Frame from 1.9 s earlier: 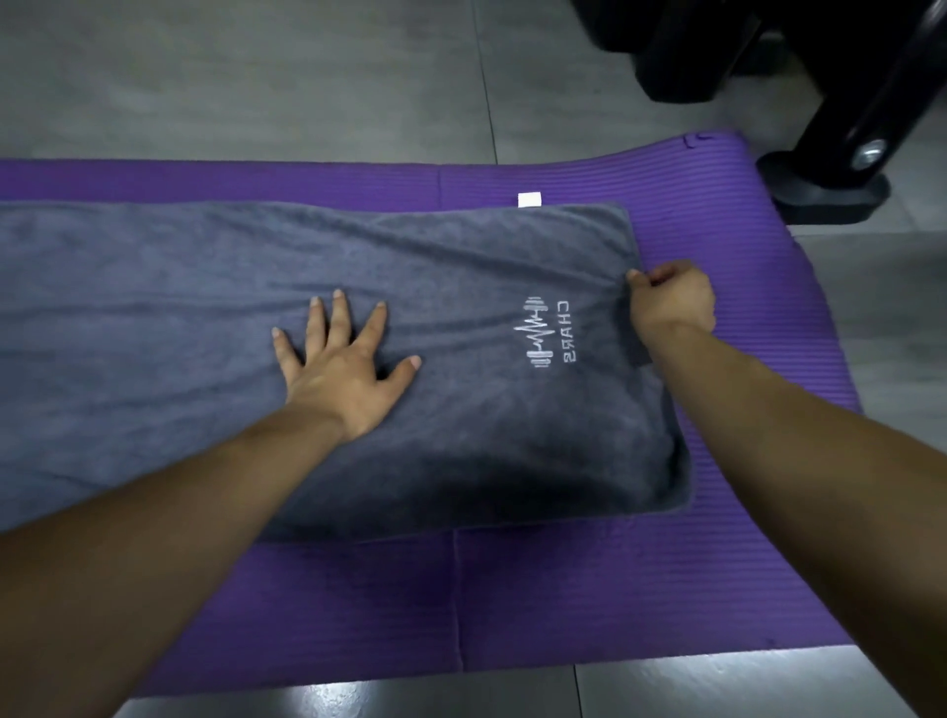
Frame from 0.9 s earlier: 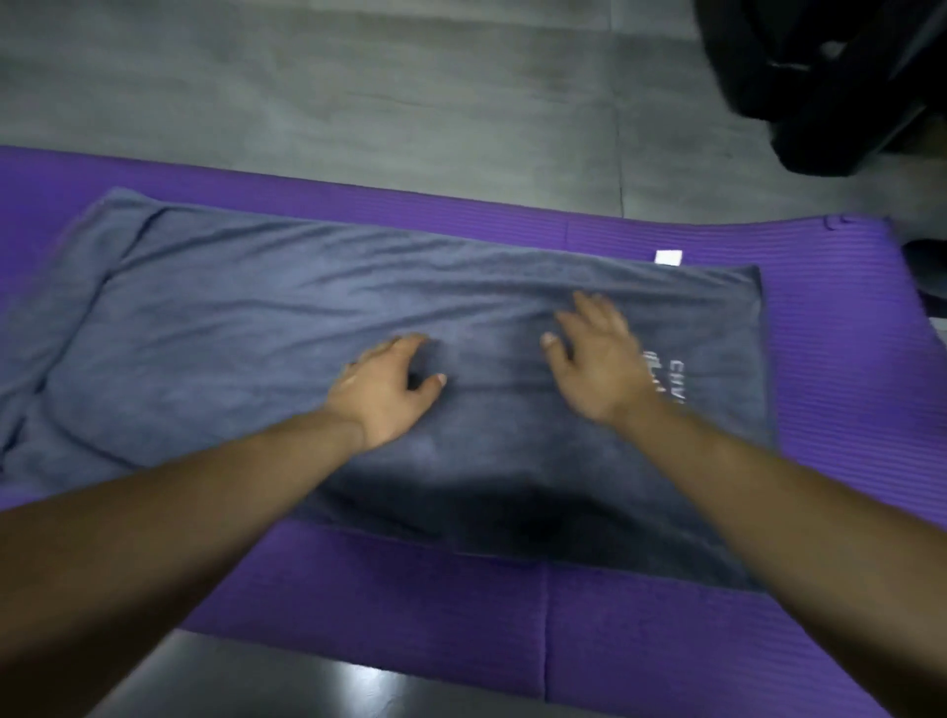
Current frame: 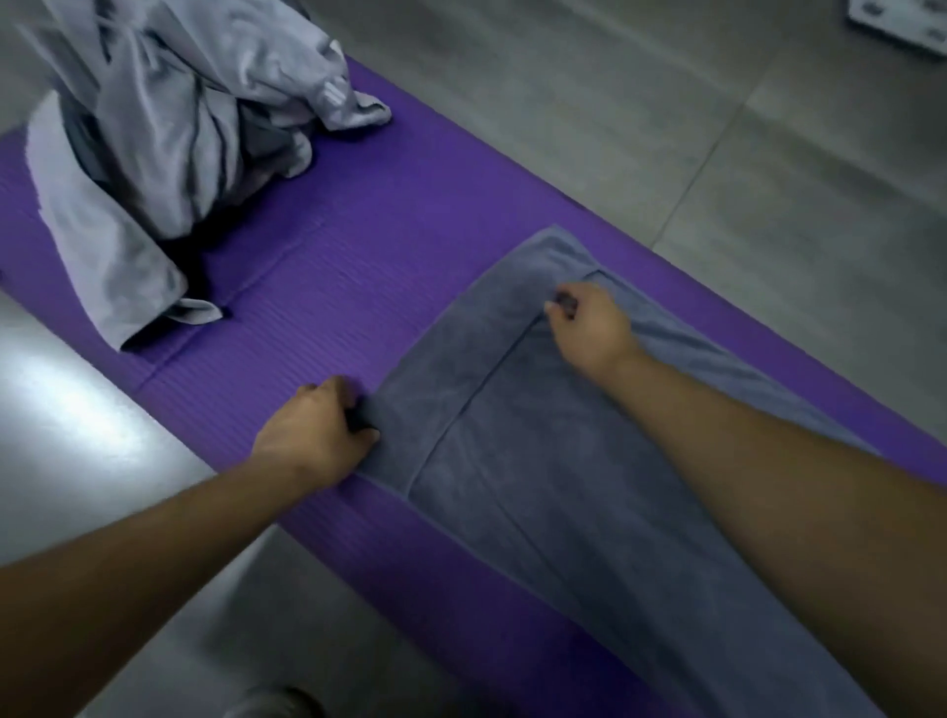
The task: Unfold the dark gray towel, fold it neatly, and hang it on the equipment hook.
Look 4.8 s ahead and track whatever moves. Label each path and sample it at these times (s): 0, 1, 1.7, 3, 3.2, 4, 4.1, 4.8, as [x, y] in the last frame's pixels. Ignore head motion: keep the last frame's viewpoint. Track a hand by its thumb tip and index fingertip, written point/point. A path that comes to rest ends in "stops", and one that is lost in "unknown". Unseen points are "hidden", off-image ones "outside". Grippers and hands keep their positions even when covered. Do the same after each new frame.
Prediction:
dark gray towel: [651, 503] [576, 437] [922, 687] outside [905, 677] [932, 696] [941, 699] [924, 688]
left hand: [377, 431]/[354, 406] [272, 365]/[262, 372] outside outside outside outside/[808, 696] outside/[831, 670] outside/[817, 675]
right hand: [551, 306]/[556, 307] [509, 156]/[518, 167] outside outside outside outside outside outside

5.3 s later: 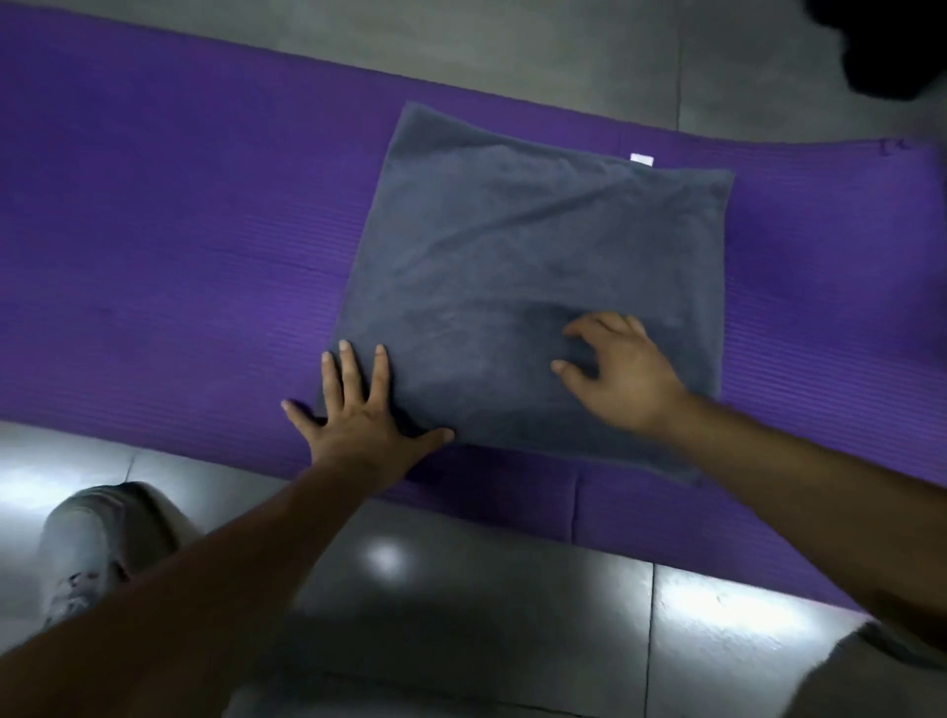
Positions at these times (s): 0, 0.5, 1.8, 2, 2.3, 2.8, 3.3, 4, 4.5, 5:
dark gray towel: [540, 296] [504, 323] [434, 260] [473, 267] [491, 278] [501, 281] [500, 285] [493, 295] [487, 298] [401, 261]
left hand: [455, 426]/[379, 344] [345, 390]/[319, 366] [354, 359]/[347, 364] [448, 380]/[444, 391] [532, 400]/[523, 412] [542, 424]/[533, 382] [512, 410]/[513, 361] [398, 371]/[378, 353] [387, 353]/[379, 365] [333, 327]/[339, 328]
right hand: [557, 364]/[572, 339] [403, 177]/[401, 142] [436, 62]/[448, 49] [538, 102]/[554, 83] [601, 148]/[600, 133] [558, 206]/[584, 165] [565, 203]/[587, 168] [439, 221]/[428, 193] [454, 168]/[458, 157] [393, 96]/[399, 114]

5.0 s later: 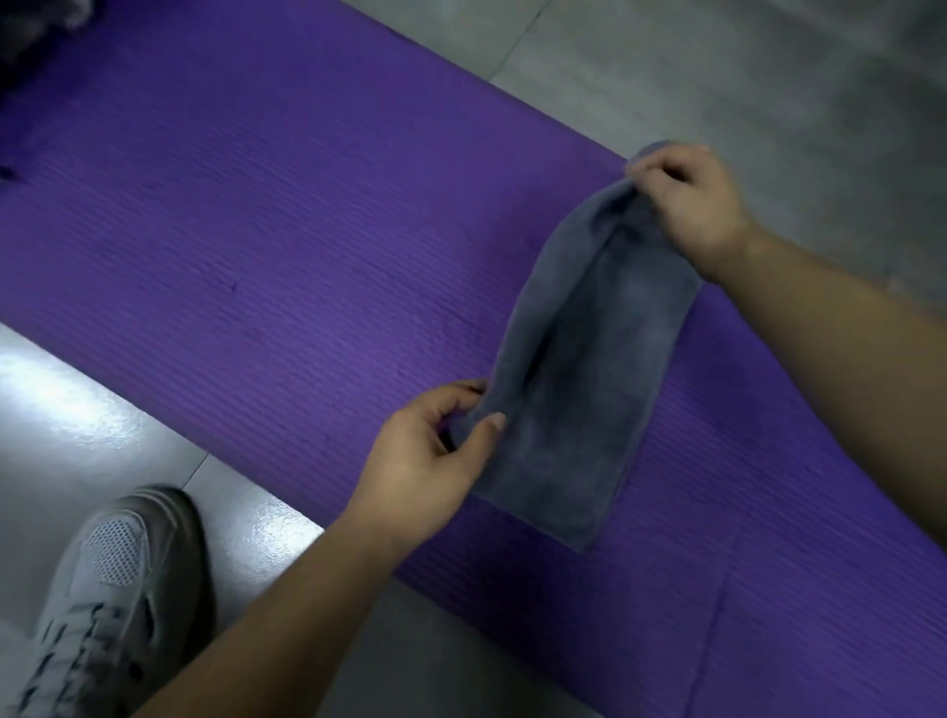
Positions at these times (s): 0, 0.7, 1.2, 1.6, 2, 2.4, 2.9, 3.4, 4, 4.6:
dark gray towel: [584, 355] [636, 342] [623, 350] [619, 353] [620, 354] [622, 366] [612, 364] [651, 370] [763, 361] [777, 493]
left hand: [499, 414]/[504, 416] [612, 501]/[601, 442] [598, 498]/[555, 426] [597, 503]/[583, 431] [605, 504]/[579, 430] [591, 394]/[584, 375] [622, 318]/[612, 307] [681, 275]/[687, 277] [752, 263]/[686, 214] [770, 463]/[747, 401]
right hand: [630, 175]/[619, 193] [663, 275]/[673, 246] [668, 259]/[679, 237] [591, 261]/[608, 216] [631, 271]/[651, 235] [649, 298]/[674, 266] [660, 336]/[674, 337] [743, 313]/[697, 314] [857, 325]/[880, 266] [870, 491]/[860, 448]

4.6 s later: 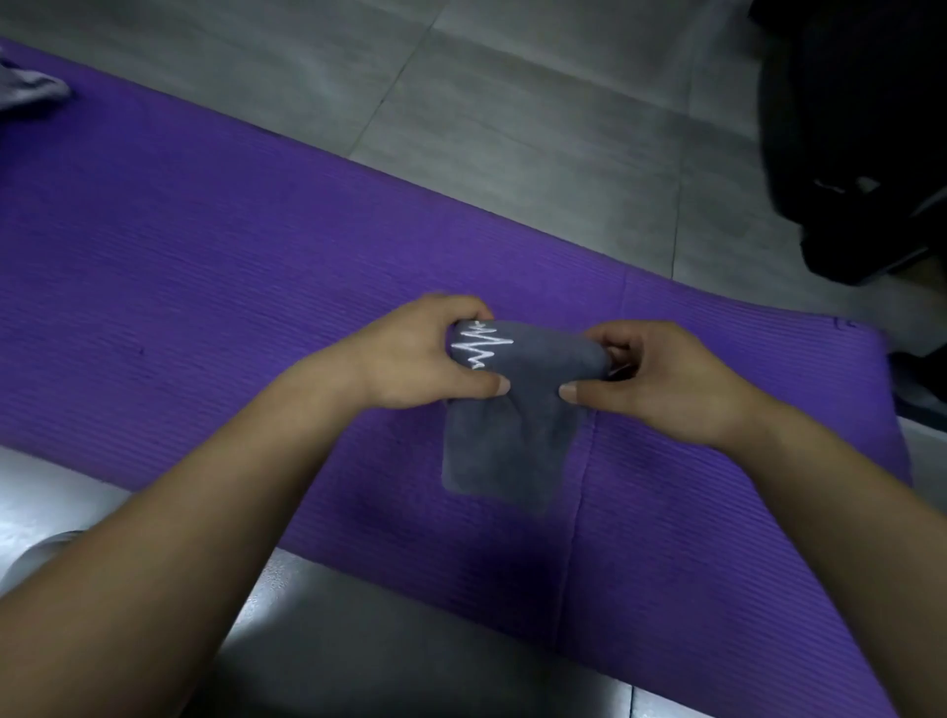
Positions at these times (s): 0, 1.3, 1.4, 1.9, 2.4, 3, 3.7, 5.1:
dark gray towel: [518, 407] [493, 377] [488, 381] [498, 385] [492, 379] [489, 188] hidden hidden
left hand: [507, 388]/[494, 354] [481, 323]/[481, 324] [478, 334]/[469, 320] [512, 368]/[494, 309] [491, 340]/[459, 290] [298, 121]/[306, 110] unknown
right hand: [563, 392]/[560, 369] [529, 334]/[544, 318] [520, 345]/[547, 315] [521, 343]/[542, 324] [519, 334]/[531, 326] [528, 208]/[585, 118] unknown

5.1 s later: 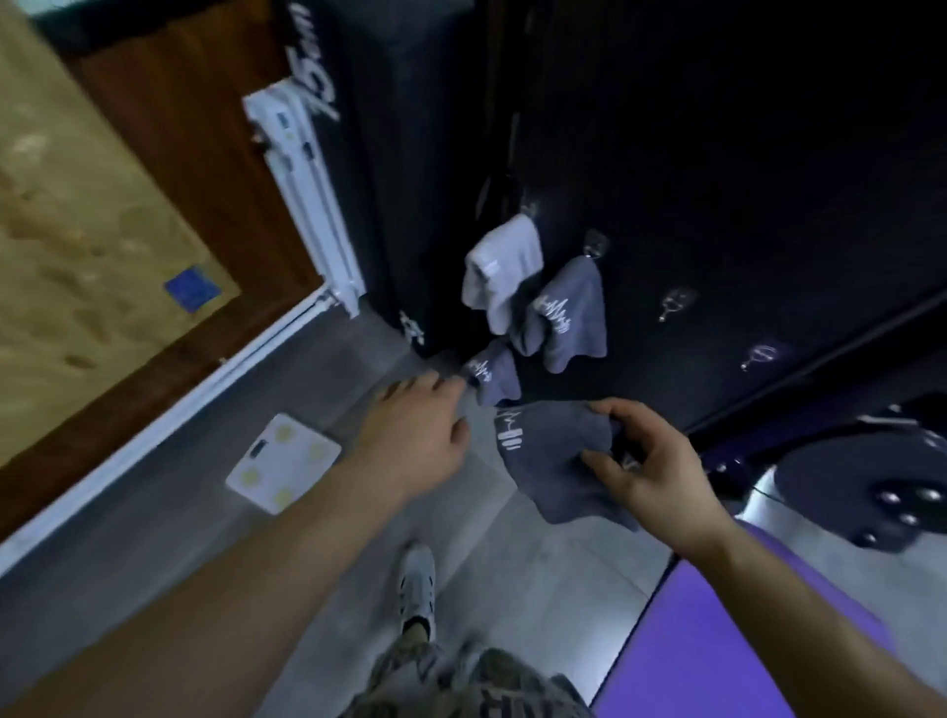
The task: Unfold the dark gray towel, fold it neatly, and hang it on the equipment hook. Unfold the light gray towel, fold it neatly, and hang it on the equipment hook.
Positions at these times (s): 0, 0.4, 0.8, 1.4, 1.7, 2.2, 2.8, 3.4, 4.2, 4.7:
dark gray towel: [559, 459] [588, 397] [610, 386] [637, 345] [646, 337] [642, 345] [645, 345] [645, 349] [649, 362] hidden
left hand: [465, 417]/[461, 384] [592, 374]/[608, 341] [621, 369]/[645, 346] [651, 315]/[637, 311] [658, 297]/[639, 299] [651, 304]/[632, 302] [641, 316]/[652, 305] [644, 333]/[643, 309] [681, 492]/[691, 475] outside
right hand: [589, 453]/[588, 410] [628, 406]/[610, 362] [651, 380]/[634, 345] [679, 331]/[687, 325] [686, 319]/[681, 310] [675, 329]/[671, 318] [669, 338]/[673, 317] [659, 360]/[669, 336] [615, 586]/[640, 575] outside

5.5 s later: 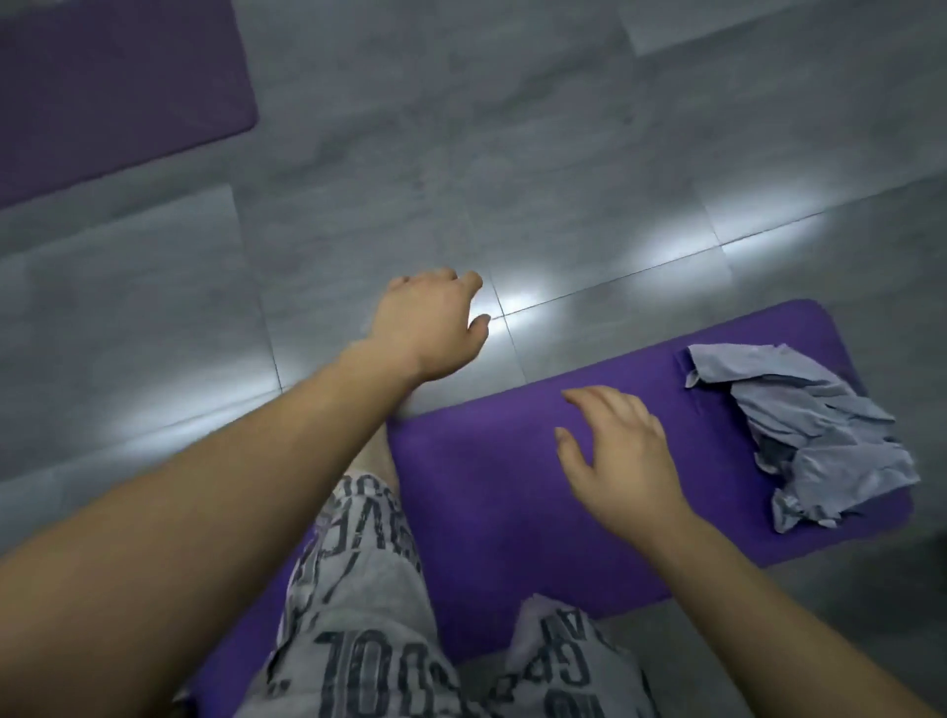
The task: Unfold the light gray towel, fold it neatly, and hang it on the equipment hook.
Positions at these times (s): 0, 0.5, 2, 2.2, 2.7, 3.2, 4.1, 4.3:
light gray towel: [829, 444] [829, 444] [817, 433] [820, 432] [838, 422] [750, 471] [464, 491] [460, 486]
left hand: [484, 313]/[469, 287] [554, 106]/[557, 101] [865, 425]/[860, 420] [862, 432]/[850, 423] [920, 433]/[893, 420] [832, 487]/[818, 457] [499, 481]/[511, 476] [507, 475]/[514, 469]
right hand: [565, 432]/[569, 402] [593, 192]/[608, 188] [876, 445]/[868, 459] [867, 442]/[863, 457] [895, 426]/[904, 432] [789, 473]/[812, 499] [459, 498]/[452, 505] [493, 517]/[483, 517]

